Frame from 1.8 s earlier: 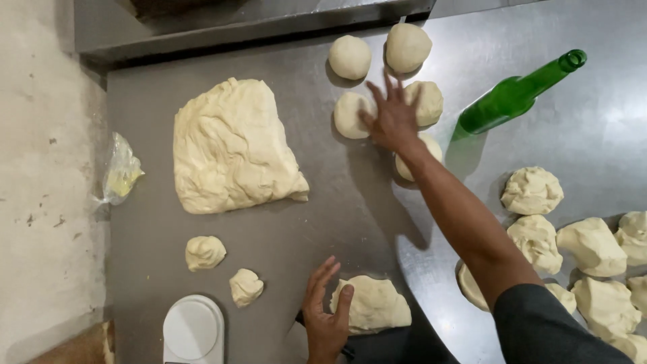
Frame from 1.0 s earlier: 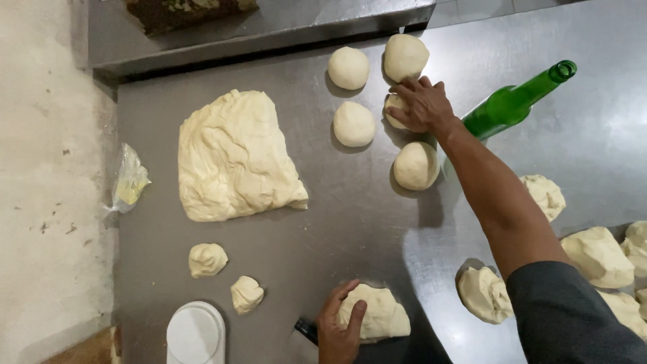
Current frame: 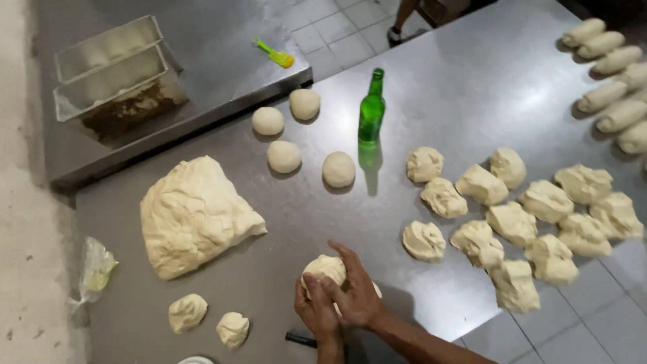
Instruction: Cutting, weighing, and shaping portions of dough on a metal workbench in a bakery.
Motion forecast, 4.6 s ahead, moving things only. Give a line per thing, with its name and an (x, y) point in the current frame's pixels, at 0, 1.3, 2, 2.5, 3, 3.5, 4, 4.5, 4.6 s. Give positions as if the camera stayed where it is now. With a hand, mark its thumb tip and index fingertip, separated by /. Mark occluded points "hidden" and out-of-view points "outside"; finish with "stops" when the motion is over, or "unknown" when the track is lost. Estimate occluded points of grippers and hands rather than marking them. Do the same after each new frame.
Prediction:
round dough ball: (325, 275) (358, 346) (342, 347) (334, 324) (346, 224) (306, 155) (316, 142) stops
dough portion: (375, 291) (375, 291) (375, 291) (375, 291) (375, 291) (375, 291) (328, 302) (338, 295) (338, 295)
left hand: (306, 274)/(319, 267) (349, 341)/(342, 309) (321, 325)/(324, 304) (318, 321)/(314, 305) (335, 290)/(310, 257) (306, 353)/(293, 344) (306, 329)/(295, 315) (304, 352)/(290, 332) (304, 346)/(289, 324)
right hand: (323, 275)/(329, 252) (360, 325)/(350, 309) outside/(334, 305) (353, 327)/(335, 291) (364, 197)/(337, 196) (294, 153)/(302, 131) (309, 283)/(309, 276) (316, 349)/(318, 337) (318, 344)/(318, 331)

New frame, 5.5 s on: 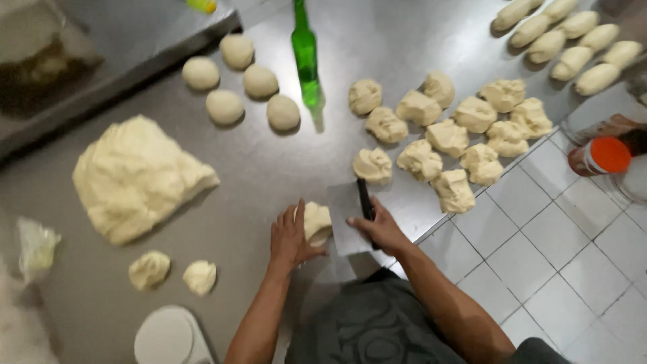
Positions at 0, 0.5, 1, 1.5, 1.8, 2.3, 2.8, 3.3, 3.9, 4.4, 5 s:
dough portion: (314, 222) (307, 237) (300, 235) (234, 284) (159, 339) (151, 346) (144, 346) (168, 321) (221, 303) (302, 246) (308, 253)
dough scraper with black handle: (357, 220) (302, 222) (284, 222) (291, 230) (289, 230) (307, 235) (269, 276) (212, 330) (334, 234) (330, 229) (306, 243)
left hand: (324, 253)/(299, 200) (319, 254)/(291, 219) (308, 251)/(289, 228) (254, 295)/(219, 276) (170, 349)/(135, 325) (267, 295)/(249, 277) (180, 361)/(161, 354) (183, 328)/(127, 328) (200, 295)/(189, 289) (320, 261)/(279, 235) (313, 269)/(291, 240)
right hand: (351, 217)/(358, 200) (322, 230)/(327, 215) (305, 231)/(313, 216) (311, 225)/(318, 208) (306, 224)/(316, 207) (320, 213)/(318, 202) (288, 246)/(286, 232) (239, 293)/(243, 278) (340, 225)/(340, 215) (336, 228)/(341, 214) (318, 249)/(326, 229)

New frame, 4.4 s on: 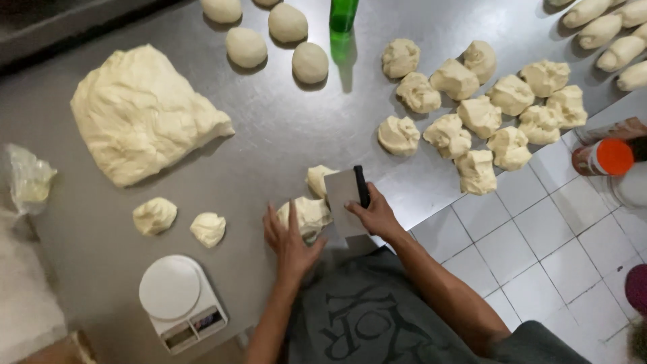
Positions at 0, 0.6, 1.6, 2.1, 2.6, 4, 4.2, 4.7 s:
dough portion: (304, 216) (309, 225) (170, 278) (170, 278) (170, 278) (178, 287) (178, 279) (178, 279)
dough scraper with black handle: (348, 200) (323, 210) (331, 206) (334, 212) (312, 229) (213, 276) (212, 260) (286, 185)
small dough scrap: hidden hidden (308, 226) (308, 222) (298, 236) (319, 214) (319, 214) (283, 231)
left hand: (325, 233)/(286, 201) (316, 240)/(299, 208) (190, 291)/(126, 276) (325, 231)/(297, 209) (302, 237)/(297, 230) (198, 296)/(194, 290) (213, 288)/(210, 281) (278, 240)/(269, 230)
right hand: (347, 202)/(353, 188) (324, 221)/(334, 202) (331, 204)/(329, 196) (337, 208)/(334, 200) (316, 229)/(321, 212) (222, 284)/(227, 258) (225, 269)/(218, 248) (286, 182)/(291, 160)

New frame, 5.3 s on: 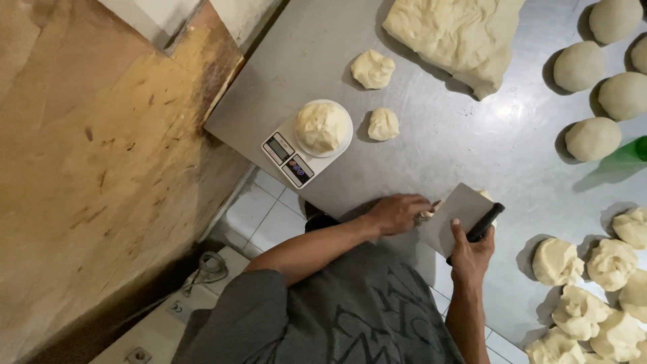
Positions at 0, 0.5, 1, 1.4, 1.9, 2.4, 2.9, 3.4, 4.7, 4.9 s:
dough portion: (321, 126) (321, 126) (321, 126) (321, 126) (332, 127) (319, 102) (378, 183) (402, 194) (430, 219) (434, 224)
dough scraper with black handle: (462, 221) (393, 180) (439, 161) (508, 269) (479, 274) stops
small dough scrap: (429, 211) (430, 209) (430, 209) (444, 209) (450, 214) stops
left hand: (416, 217)/(426, 206) (338, 147)/(337, 140) (416, 199)/(417, 190) (429, 231)/(437, 221) (363, 169)/(364, 127) (321, 84)/(322, 89) (388, 157)/(400, 175) (439, 168)/(444, 181) (493, 237)/(500, 210) (511, 232)/(533, 203)
right hand: (454, 219)/(469, 216) (386, 181)/(399, 174) (428, 169)/(439, 166) (505, 265)/(523, 266) (478, 277)/(496, 284) (479, 234)/(501, 232) (435, 177)/(435, 171) (484, 196)/(460, 195) (499, 228)/(510, 217) (500, 226)/(508, 210)

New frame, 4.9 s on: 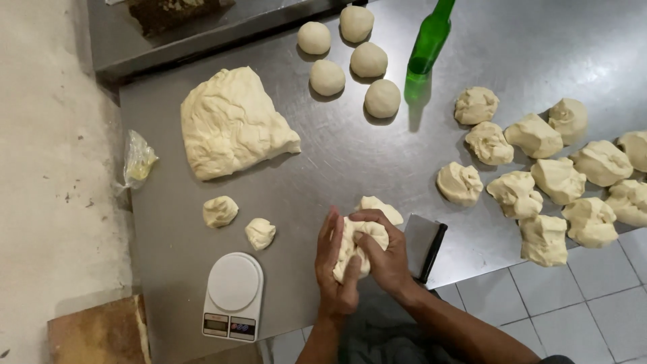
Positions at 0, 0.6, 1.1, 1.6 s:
dough portion: (359, 248) (349, 221) (365, 175) (337, 124)
left hand: (353, 247)/(341, 218) (364, 209)/(344, 183) (361, 158)/(358, 147) (342, 202)/(331, 189)
right hand: (361, 233)/(354, 218) (382, 198)/(344, 172) (388, 151)/(365, 142) (329, 116)/(333, 103)

